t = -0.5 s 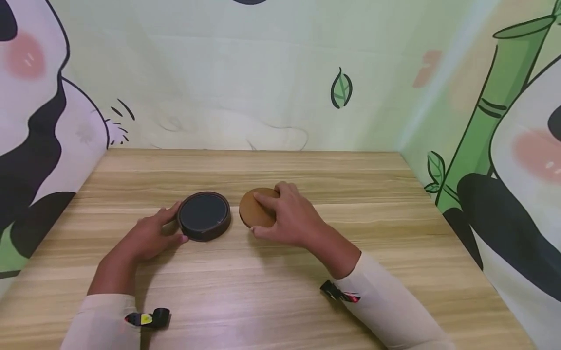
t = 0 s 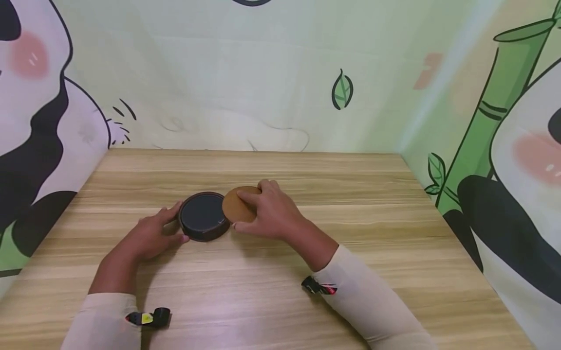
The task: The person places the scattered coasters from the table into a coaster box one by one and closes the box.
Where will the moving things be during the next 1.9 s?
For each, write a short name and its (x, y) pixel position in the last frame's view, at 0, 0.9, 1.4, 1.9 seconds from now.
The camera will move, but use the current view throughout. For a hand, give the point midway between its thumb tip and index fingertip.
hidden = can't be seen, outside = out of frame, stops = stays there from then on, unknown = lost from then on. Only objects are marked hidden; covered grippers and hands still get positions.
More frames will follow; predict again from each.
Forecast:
round brown coaster: (243, 206) (210, 207) (203, 207) hidden
right hand: (237, 207) (207, 208) (200, 208) unknown

